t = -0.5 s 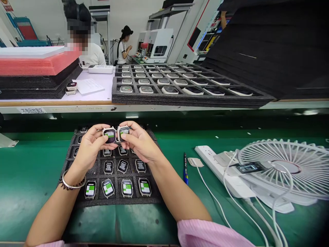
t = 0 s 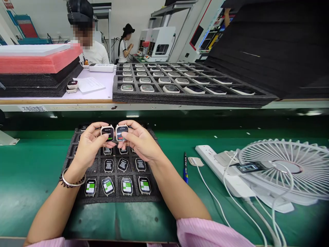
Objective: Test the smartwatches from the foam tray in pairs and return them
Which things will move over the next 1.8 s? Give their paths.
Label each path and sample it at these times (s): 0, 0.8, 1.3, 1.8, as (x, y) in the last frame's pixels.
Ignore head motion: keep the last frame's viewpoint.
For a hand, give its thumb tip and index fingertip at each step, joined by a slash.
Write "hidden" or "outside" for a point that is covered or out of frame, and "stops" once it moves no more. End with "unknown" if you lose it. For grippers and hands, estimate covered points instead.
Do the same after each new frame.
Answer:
white square smartwatch: (107, 134) (122, 175) (124, 214) (92, 149)
white square smartwatch: (122, 133) (116, 137) (122, 165) (149, 207)
left hand: (111, 135)/(106, 126) (130, 207)/(133, 152) unknown
right hand: (120, 134)/(120, 125) (117, 146)/(114, 128) (120, 186)/(115, 154) (143, 245)/(128, 185)

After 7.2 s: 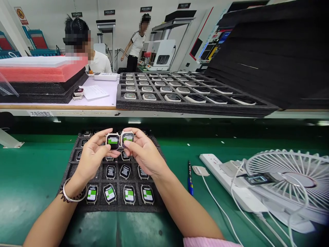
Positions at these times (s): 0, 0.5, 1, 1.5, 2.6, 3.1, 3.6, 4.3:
white square smartwatch: (113, 141) (112, 141) (110, 139) (111, 136) (103, 45) (108, 131) (110, 137) (111, 138)
white square smartwatch: (127, 139) (126, 139) (124, 139) (125, 137) (144, 12) (124, 132) (125, 138) (125, 138)
left hand: (113, 144)/(112, 130) (113, 142)/(111, 131) (111, 144)/(109, 130) (112, 140)/(110, 125) (130, 42)/outside (116, 141)/(108, 120) (117, 142)/(111, 129) (115, 143)/(112, 130)
right hand: (123, 143)/(124, 132) (124, 147)/(123, 131) (126, 142)/(122, 130) (128, 127)/(121, 126) (142, 31)/outside (126, 141)/(121, 121) (125, 144)/(121, 128) (125, 143)/(122, 129)

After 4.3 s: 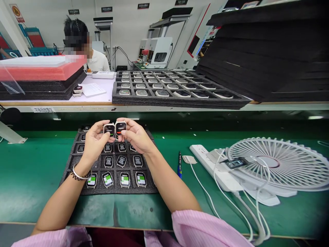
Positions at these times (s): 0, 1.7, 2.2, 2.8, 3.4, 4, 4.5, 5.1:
white square smartwatch: (109, 130) hidden (76, 157) (79, 161) stops
white square smartwatch: (120, 128) (110, 147) (107, 153) (148, 146) stops
white square smartwatch: (75, 181) (75, 181) (75, 181) (75, 181) (76, 182) (79, 155) (109, 129) (110, 131)
white square smartwatch: (91, 180) (91, 180) (91, 180) (91, 180) (92, 181) (97, 165) (122, 130) (123, 130)
right hand: (120, 133)/(117, 121) (110, 145)/(110, 139) (108, 161)/(107, 144) (148, 149)/(146, 141) (97, 190)/(99, 177) (97, 173)/(93, 165) (122, 137)/(120, 122) (120, 129)/(119, 125)

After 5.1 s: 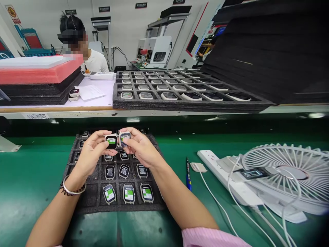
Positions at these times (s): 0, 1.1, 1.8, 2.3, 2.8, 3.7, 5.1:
white square smartwatch: (111, 141) (109, 142) (108, 146) (103, 149) (95, 153) (107, 138) hidden
white square smartwatch: (125, 139) (122, 140) (123, 138) (119, 155) (153, 201) (124, 138) hidden
left hand: (112, 142)/(109, 134) (114, 142)/(109, 134) (118, 157)/(111, 134) unknown
right hand: (122, 139)/(120, 132) (120, 143)/(117, 132) (121, 144)/(119, 132) (118, 170)/(116, 141) (151, 240)/(122, 183) (126, 131)/(120, 129) unknown

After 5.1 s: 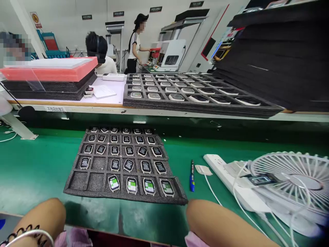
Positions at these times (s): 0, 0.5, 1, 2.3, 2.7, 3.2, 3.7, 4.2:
white square smartwatch: hidden hidden (98, 130) (117, 134) (117, 134) (114, 130) (114, 130) (114, 125)
white square smartwatch: hidden hidden hidden (130, 131) (130, 131) (128, 128) (127, 129) (128, 124)

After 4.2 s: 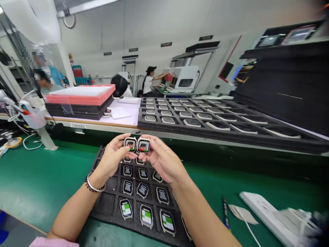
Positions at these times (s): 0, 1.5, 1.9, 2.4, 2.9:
white square smartwatch: (130, 145) (132, 129) (128, 149) stops
white square smartwatch: (143, 145) (149, 129) (141, 150) stops
left hand: (132, 146)/(130, 134) (140, 138)/(132, 115) (135, 152)/(129, 140) (134, 153)/(130, 143) (133, 156)/(129, 142)
right hand: (148, 138)/(141, 136) (149, 141)/(148, 119) (141, 153)/(139, 142) (140, 154)/(139, 145) (140, 159)/(139, 145)

